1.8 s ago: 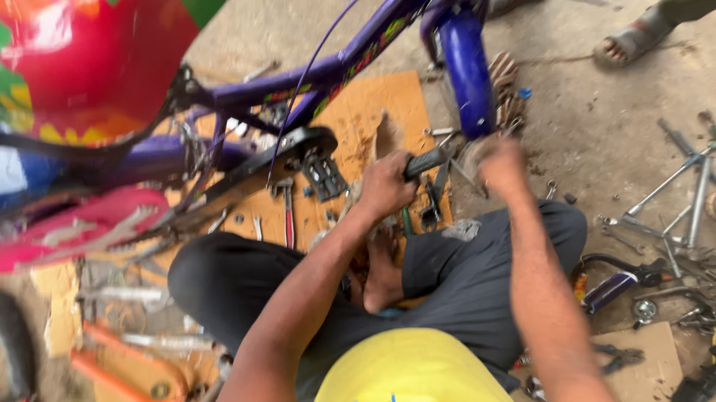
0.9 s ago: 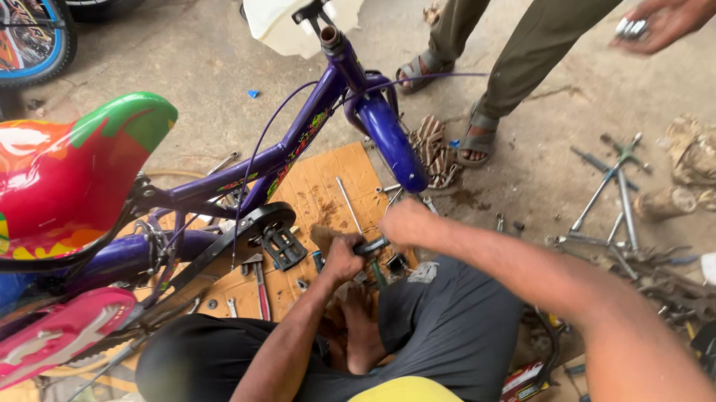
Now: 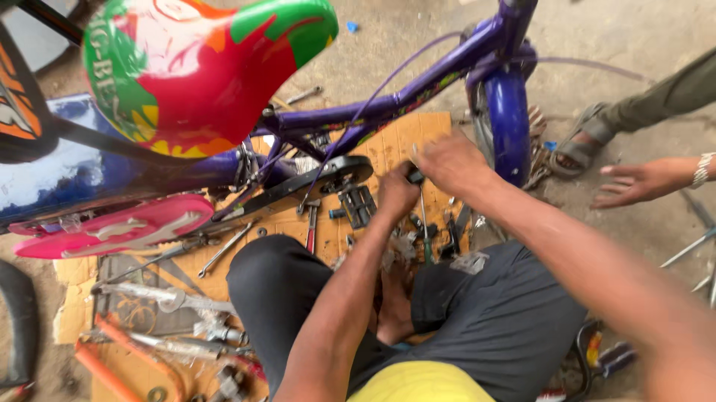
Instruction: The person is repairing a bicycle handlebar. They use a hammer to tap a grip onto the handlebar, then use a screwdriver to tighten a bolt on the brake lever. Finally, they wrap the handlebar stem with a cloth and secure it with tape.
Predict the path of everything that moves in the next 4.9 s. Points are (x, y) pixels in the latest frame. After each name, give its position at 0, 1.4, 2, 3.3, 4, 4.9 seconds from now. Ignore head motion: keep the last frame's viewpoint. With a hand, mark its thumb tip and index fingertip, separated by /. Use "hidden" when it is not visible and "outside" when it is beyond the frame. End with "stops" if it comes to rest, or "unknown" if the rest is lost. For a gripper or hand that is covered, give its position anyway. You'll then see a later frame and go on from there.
black handlebar with stem: (413, 175) (393, 209) (410, 205) (415, 179) (413, 208) (377, 188)
plain black rubber grip: hidden (576, 288) (476, 221) (462, 165) stops
shiny metal ring nut: outside outside outside outside (430, 136) outside
left hand: (421, 185)/(421, 177) (390, 212)/(392, 189) (399, 213)/(404, 202) (412, 184)/(416, 173) (412, 203)/(409, 192) (376, 185)/(382, 184)
right hand: (432, 162)/(430, 160) (561, 315)/(544, 280) (483, 243)/(477, 211) (453, 202)/(452, 191) (424, 152)/(427, 146) outside

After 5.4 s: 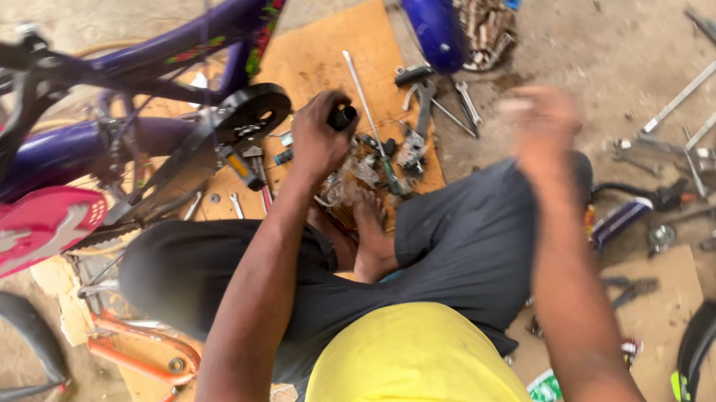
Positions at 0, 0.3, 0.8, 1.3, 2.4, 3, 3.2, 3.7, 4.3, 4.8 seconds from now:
black handlebar with stem: (341, 116) (325, 111) (345, 140) (347, 141) (301, 115) (301, 129) (349, 142) (371, 138) (367, 130) (361, 141)
small black brake lever: (388, 148) (365, 141) (371, 128) (379, 113) (368, 106) (371, 110) (374, 113) (346, 115) (310, 118) (310, 118)
black brake lever with wide cover: hidden hidden hidden hidden hidden (372, 232) (372, 232) (372, 232) (381, 209) (336, 124)
left hand: (353, 117)/(343, 104) (338, 113)/(326, 100) (341, 150)/(336, 131) (335, 147)/(336, 134) (313, 126)/(304, 122) (300, 133)/(306, 124) (347, 154)/(360, 134) (365, 145)/(361, 133) (351, 145)/(355, 132) (345, 150)/(348, 134)
right hand: (516, 120)/(510, 108) (369, 150)/(372, 143) (365, 147)/(368, 136) (398, 109)/(391, 102) (399, 110)/(392, 106) (403, 107)/(401, 101) (403, 111)/(401, 108) (380, 135)/(379, 123) (390, 192)/(393, 179) (424, 139)/(425, 114)

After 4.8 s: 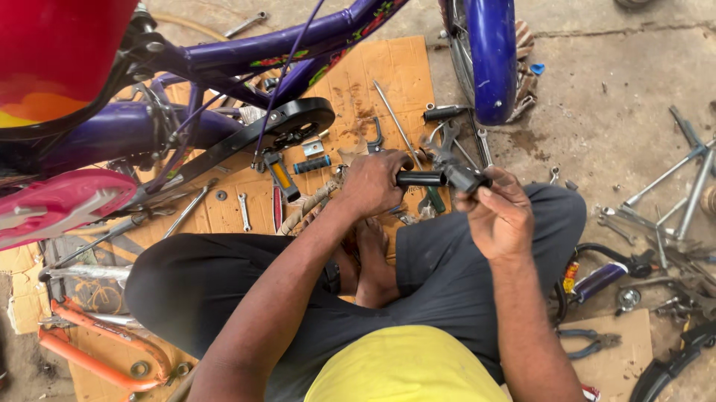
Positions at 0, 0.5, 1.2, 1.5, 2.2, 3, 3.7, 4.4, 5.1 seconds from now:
black handlebar with stem: (414, 179) (423, 195) (429, 194) (433, 200) (423, 199) (434, 220) (428, 228) (425, 213) (416, 201)
black brake lever with wide cover: (461, 174) (449, 175) (484, 187) (465, 172) (438, 145) (457, 204) (428, 201) (395, 198) (406, 172)
left hand: (396, 184)/(403, 169) (403, 196)/(411, 177) (410, 195)/(415, 186) (412, 203)/(413, 193) (413, 206)/(411, 187) (424, 222)/(432, 198) (422, 234)/(423, 224) (419, 217)/(421, 203) (400, 209)/(409, 198)
right hand: (484, 194)/(493, 172) (470, 196)/(484, 177) (487, 206)/(471, 175) (461, 170)/(454, 174) (428, 180)/(421, 187) (445, 227)/(460, 194) (460, 245)/(449, 213) (409, 201)/(397, 183) (371, 156)/(368, 151)

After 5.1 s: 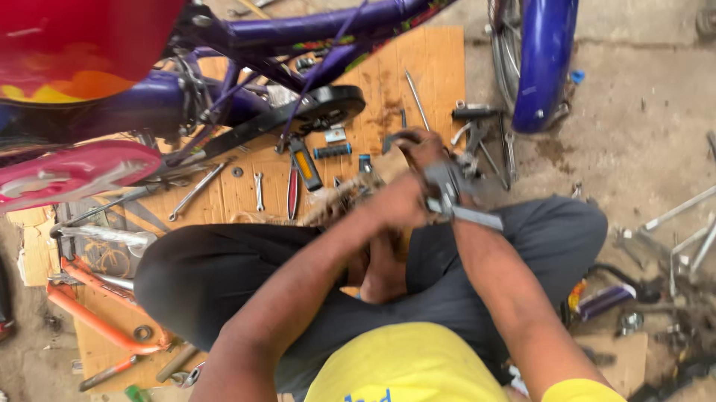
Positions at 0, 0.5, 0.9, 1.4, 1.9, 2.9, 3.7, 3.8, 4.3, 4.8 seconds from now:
black handlebar with stem: (442, 209) (442, 236) (432, 200) (443, 178) (461, 207) (436, 211) (416, 192) (411, 176) (426, 179) (437, 188)
black brake lever with wide cover: (444, 184) (456, 215) (423, 171) (424, 151) (450, 178) (445, 188) (418, 165) (417, 149) (422, 154) (452, 161)
black grip with blue rings: (365, 165) (379, 173) (481, 142) (540, 205) (522, 228) (484, 224) (467, 211) (466, 186) (482, 194) (495, 209)
left hand: (425, 215)/(435, 204) (428, 239)/(436, 226) (411, 200)/(407, 200) (412, 186)/(413, 179) (429, 208)/(423, 202) (431, 222)/(425, 214) (411, 192)/(409, 187) (411, 184)/(408, 181) (418, 187)/(416, 181) (425, 195)/(426, 164)
right hand: (398, 155)/(396, 148) (378, 178)/(382, 167) (475, 152)/(486, 127) (533, 195)/(535, 183) (514, 235)/(514, 202) (479, 223)/(471, 219) (464, 184)/(457, 179) (523, 148)/(504, 152) (514, 122)/(505, 135) (480, 193)/(492, 181)

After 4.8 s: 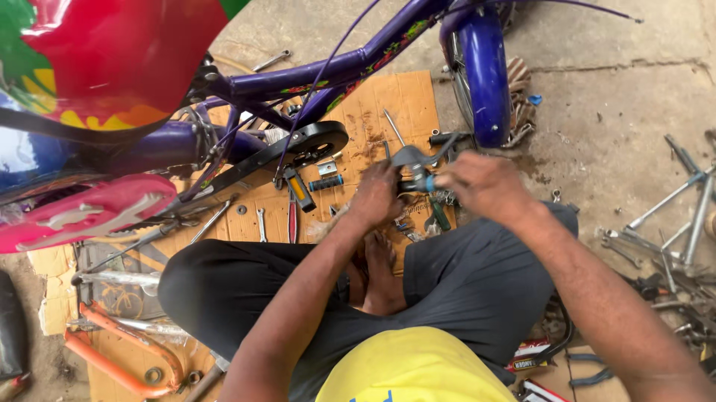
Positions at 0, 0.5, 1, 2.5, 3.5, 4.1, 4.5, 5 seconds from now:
black handlebar with stem: (406, 185) (391, 160) (385, 180) (392, 191) (295, 208) (236, 330) (250, 311) (263, 288)
black brake lever with wide cover: (415, 160) (436, 120) (414, 133) (445, 113) hidden (35, 384) (130, 313) (144, 290)
black grip with blue rings: (440, 182) (463, 140) (439, 154) (479, 128) hidden outside (109, 287) (126, 259)
brown paper wrapping strip: hidden hidden hidden (359, 222) (350, 276) (311, 317) (303, 291) (343, 266)
left hand: (399, 196)/(395, 167) (346, 215)/(337, 194) (390, 321)/(389, 312) (367, 236)/(345, 213) (376, 286)/(361, 272) (267, 301)/(279, 298) (298, 300)/(295, 296) (329, 271)/(324, 260)
right hand: (441, 181)/(451, 170) (464, 121)/(476, 122) (452, 167)/(460, 144) (486, 149)/(469, 118) (425, 353)/(410, 323) (350, 334)/(317, 314) (338, 289)/(327, 281) (369, 280)/(351, 271)

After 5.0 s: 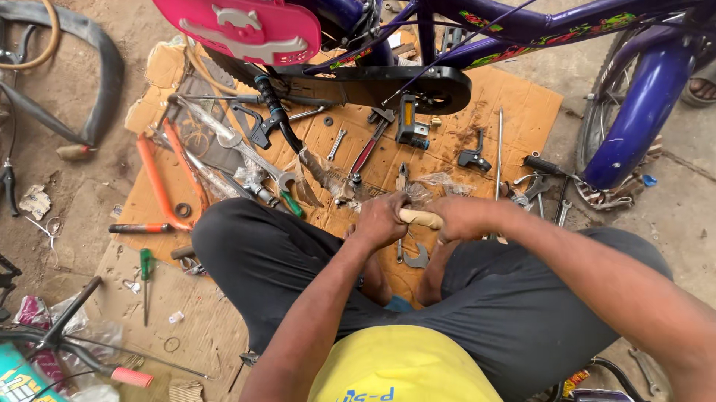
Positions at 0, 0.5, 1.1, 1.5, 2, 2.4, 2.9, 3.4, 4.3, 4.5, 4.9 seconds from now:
black handlebar with stem: (345, 192) (342, 193) (337, 198) (342, 194) (342, 199) (340, 198) (337, 200) (343, 199) (356, 207) (356, 194) (354, 197)
black brake lever with wide cover: (263, 128) (264, 132) (252, 153) (262, 125) (262, 126) (254, 133) (247, 157) (250, 155) (269, 154) (278, 130) (260, 158)
black grip with blue rings: (268, 94) (270, 100) (251, 122) (268, 92) (268, 90) (261, 98) (246, 127) (247, 123) (262, 118) (285, 99) (250, 126)
brown paper wrapping strip: (421, 218) (415, 216) (421, 204) (432, 220) (422, 234) (429, 227) (427, 206) (431, 199) (417, 165) (393, 255) (449, 202)
left hand: (404, 215)/(406, 203) (412, 223)/(398, 199) (409, 215)/(404, 189) (417, 223)/(417, 200) (412, 238)/(408, 226) (408, 229)/(401, 221) (410, 214)/(399, 200) (411, 214)/(404, 206) (399, 224)/(405, 215) (384, 212)/(386, 200) (380, 214)/(385, 203)
right hand: (439, 241)/(425, 225) (435, 222)/(433, 221) (448, 212)/(441, 192) (446, 224)/(431, 214) (455, 248)/(446, 245) (484, 247)/(465, 239) (472, 203)/(473, 175) (478, 178)/(469, 166) (454, 144)/(433, 136) (408, 269)/(399, 268) (458, 204)/(458, 211)

